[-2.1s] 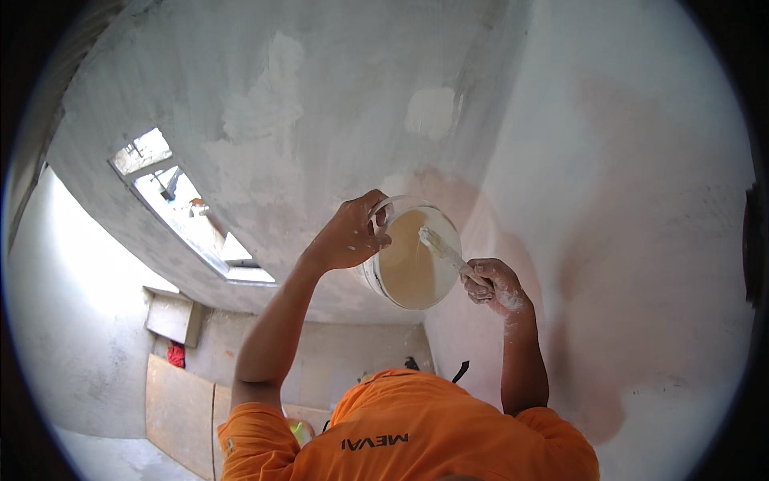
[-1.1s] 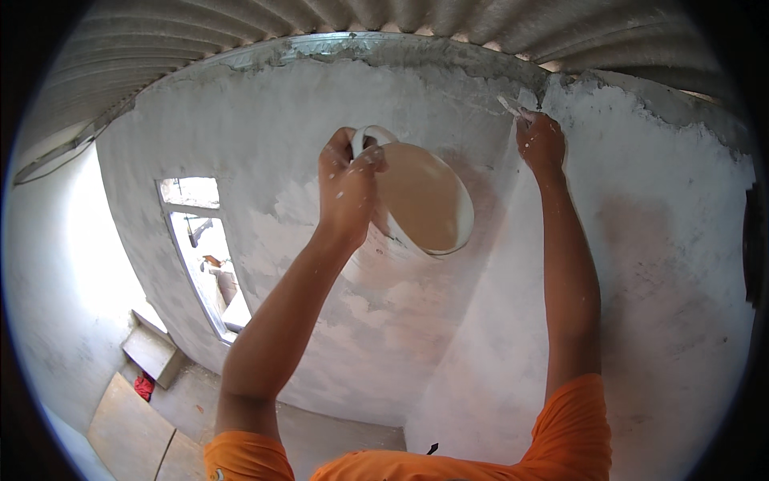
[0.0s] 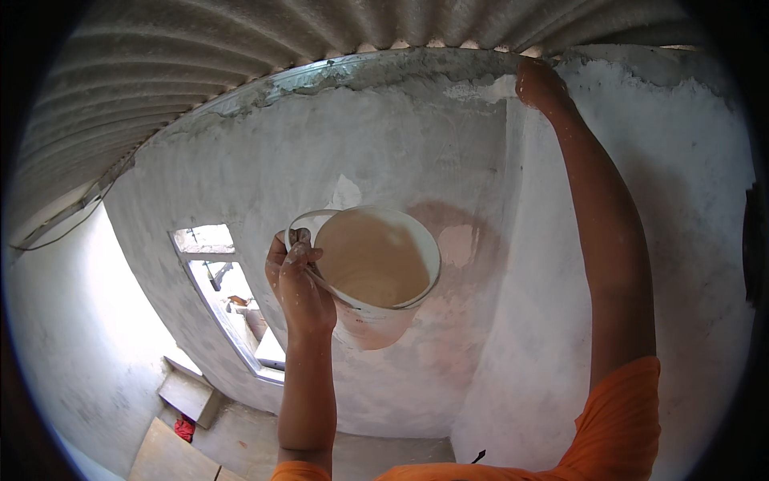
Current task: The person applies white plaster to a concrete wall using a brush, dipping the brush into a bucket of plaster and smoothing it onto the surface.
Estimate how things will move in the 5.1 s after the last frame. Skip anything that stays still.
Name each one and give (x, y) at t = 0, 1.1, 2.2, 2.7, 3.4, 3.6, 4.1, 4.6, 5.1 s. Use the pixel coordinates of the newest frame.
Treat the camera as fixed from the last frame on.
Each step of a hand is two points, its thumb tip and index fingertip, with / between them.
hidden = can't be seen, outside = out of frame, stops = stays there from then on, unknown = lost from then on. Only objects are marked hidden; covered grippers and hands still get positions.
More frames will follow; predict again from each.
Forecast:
white paint bucket: (375, 272) (351, 272) (254, 324) (297, 320) (343, 318) (344, 314) (362, 314) (338, 316) (308, 334)
plaster-covered paintbrush: (511, 85) hidden (484, 98) (471, 154) (518, 68) (495, 118) (516, 70) (446, 83) (440, 91)
left hand: (308, 246)/(303, 246) (301, 269)/(293, 261) (193, 335)/(181, 331) (238, 327)/(226, 315) (278, 312)/(271, 309) (284, 317)/(273, 310) (290, 304)/(280, 308) (280, 314)/(270, 311) (248, 339)/(238, 339)
right hand: (520, 83)/(523, 76) (461, 98)/(460, 84) (483, 91)/(492, 86) (490, 169)/(488, 162) (531, 74)/(531, 64) (506, 127)/(504, 119) (513, 85)/(518, 70) (457, 94)/(466, 88) (440, 88)/(441, 76)

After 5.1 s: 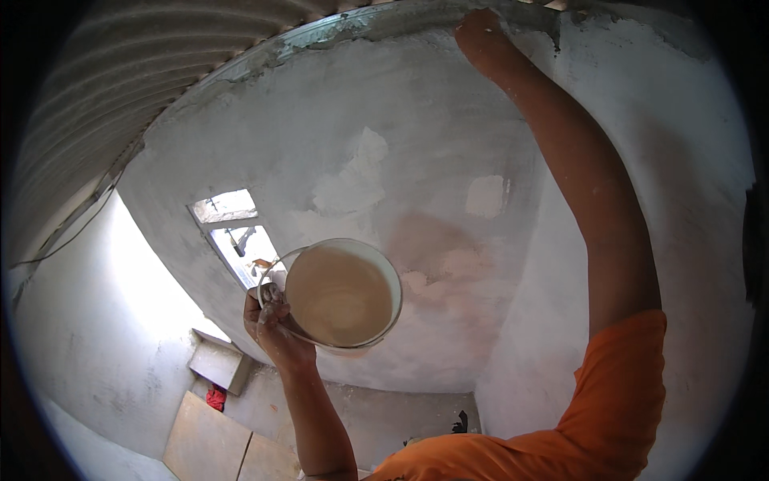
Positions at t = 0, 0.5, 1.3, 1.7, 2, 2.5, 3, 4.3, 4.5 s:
white paint bucket: (342, 295) (371, 283) (388, 287) (389, 355) (367, 370) (373, 410) (398, 400) (405, 309) (409, 290)
plaster-covered paintbrush: (463, 43) (457, 51) (485, 92) (458, 320) (408, 365) (376, 406) hidden (504, 232) (524, 158)
left hand: (280, 306)/(270, 306) (306, 288)/(299, 286) (322, 303)/(317, 298) (335, 354)/(332, 345) (316, 383)/(306, 371) (338, 415)/(330, 402) (370, 411)/(362, 396) (344, 299)/(336, 293) (338, 275)/(332, 270)
right hand: (462, 40)/(463, 28) (482, 62)/(474, 56) (514, 125)/(509, 123) (479, 326)/(471, 315) (425, 363)/(414, 354) (397, 410)/(384, 405) (377, 422)/(367, 413) (520, 266)/(509, 237) (540, 189)/(536, 169)

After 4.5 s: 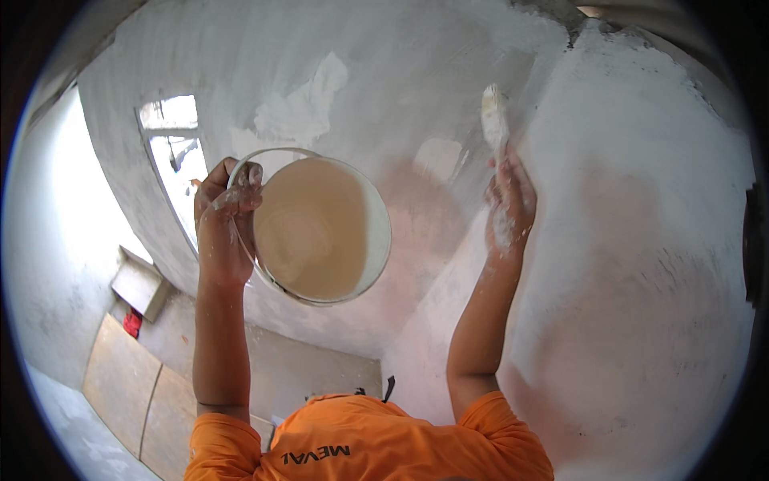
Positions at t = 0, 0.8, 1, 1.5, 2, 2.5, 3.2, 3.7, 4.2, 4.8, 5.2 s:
white paint bucket: (321, 230) (337, 217) (344, 228) (322, 234) (343, 247) (354, 212) (325, 275) (267, 343) (301, 338) (320, 327) (302, 319)
plaster-covered paintbrush: (495, 130) (522, 69) (526, 86) (526, 86) (514, 96) (528, 79) (476, 164) (306, 346) (309, 343) (316, 332) (321, 325)
left hand: (245, 193)/(240, 187) (276, 191)/(262, 184) (275, 196)/(265, 191) (268, 214)/(257, 202) (284, 223)/(281, 210) (264, 193)/(255, 189) (263, 268)/(257, 257) (230, 335)/(225, 324) (269, 324)/(264, 313) (297, 314)/(296, 305) (263, 303)/(256, 294)
right hand: (503, 166)/(504, 146) (528, 96)/(533, 83) (540, 91)/(544, 79) (542, 91)/(543, 82) (527, 111)/(530, 99) (513, 105)/(523, 92) (487, 202)/(486, 169) (341, 349)/(317, 333) (329, 343)/(320, 339) (306, 352)/(296, 343) (363, 326)/(347, 324)

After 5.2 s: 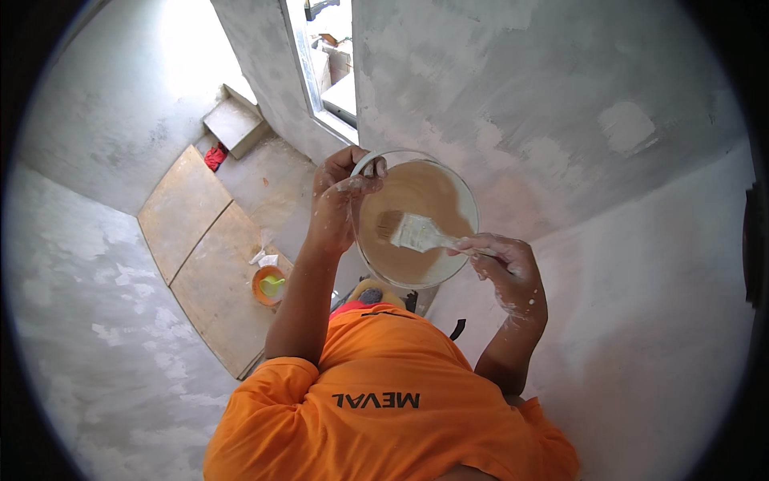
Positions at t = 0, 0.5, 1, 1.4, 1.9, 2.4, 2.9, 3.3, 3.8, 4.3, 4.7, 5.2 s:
white paint bucket: (416, 224) (439, 204) (501, 185) (511, 174) (560, 212) (614, 208) (570, 185) (495, 140) (431, 160) (410, 208) (420, 228) (426, 233)
plaster-covered paintbrush: (430, 237) (552, 213) hidden hidden hidden hidden hidden (663, 91) (718, 108) (539, 205) (518, 253) (428, 250)
left hand: (374, 185)/(369, 171) (394, 162)/(389, 148) (440, 113)/(438, 98) (443, 102)/(439, 90) (497, 140)/(498, 124) (557, 167)/(555, 150) (498, 143)/(499, 126) (415, 113)/(416, 95) (358, 143)/(358, 129) (347, 192)/(355, 170) (354, 211)/(369, 182) (374, 208)/(394, 184)
right hand: (477, 262)/(460, 250) (605, 254)/(593, 241) unknown

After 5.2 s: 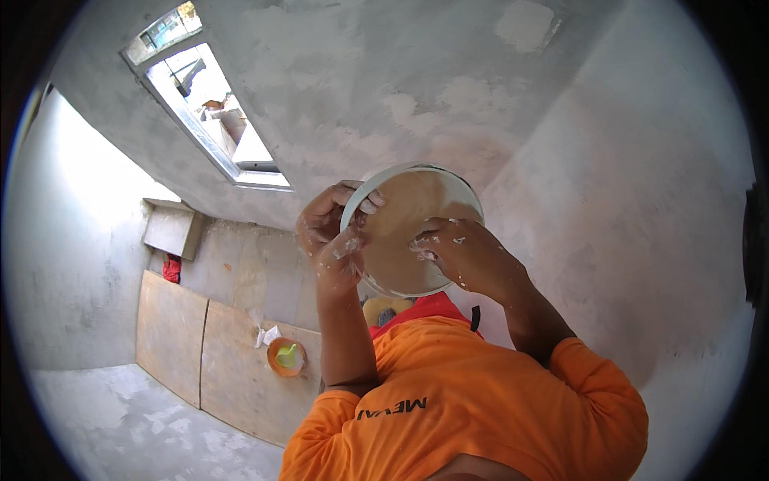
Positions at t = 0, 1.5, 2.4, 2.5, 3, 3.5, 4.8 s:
white paint bucket: (418, 231) (381, 222) (388, 220) (390, 220) (393, 214) (386, 180) (363, 194)
plaster-covered paintbrush: (421, 244) (430, 186) (519, 72) (537, 27) hidden outside hidden
left hand: (358, 237)/(362, 203) (317, 240)/(313, 209) (322, 219)/(324, 192) (321, 218)/(323, 193) (315, 217)/(318, 194) (303, 195)/(297, 176) (291, 221)/(282, 204)
right hand: (432, 255)/(420, 249) (490, 171)/(475, 160) (570, 123)/(555, 99) (599, 84)/(583, 62) unknown

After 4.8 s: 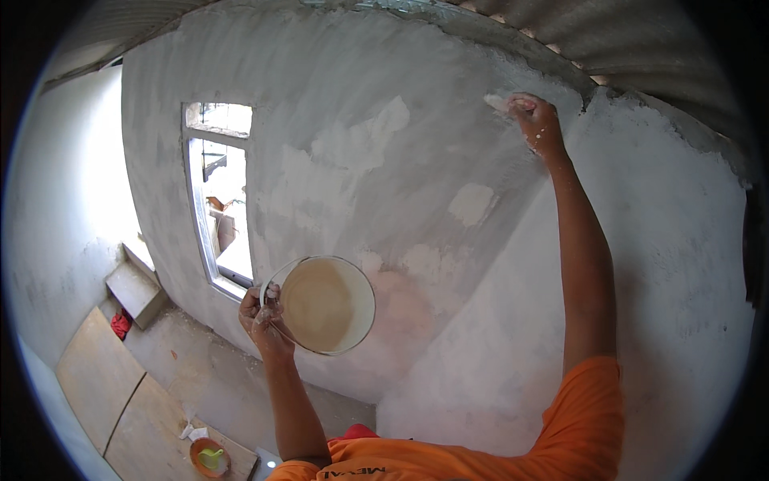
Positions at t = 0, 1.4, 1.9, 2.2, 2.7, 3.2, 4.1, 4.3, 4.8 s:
white paint bucket: (326, 305) (396, 227) (404, 236) stops
plaster-covered paintbrush: (506, 105) (522, 71) (499, 78) (492, 69) (492, 97) (494, 142) (523, 148) (545, 131) (559, 149)
left hand: (270, 307)/(266, 293) (414, 140)/(444, 99) (417, 155)/(445, 107) (415, 157)/(442, 110) (412, 154)/(438, 107) (410, 156)/(437, 108) (410, 155)/(438, 109) (415, 156)/(444, 111) (417, 157)/(447, 113)
right hand: (515, 102)/(515, 98) (527, 77)/(525, 72) (501, 81)/(502, 77) (495, 73)/(495, 67) (500, 94)/(498, 90) (502, 135)/(500, 129) (533, 152)/(530, 147) (552, 142)/(551, 135) (565, 156)/(568, 151)

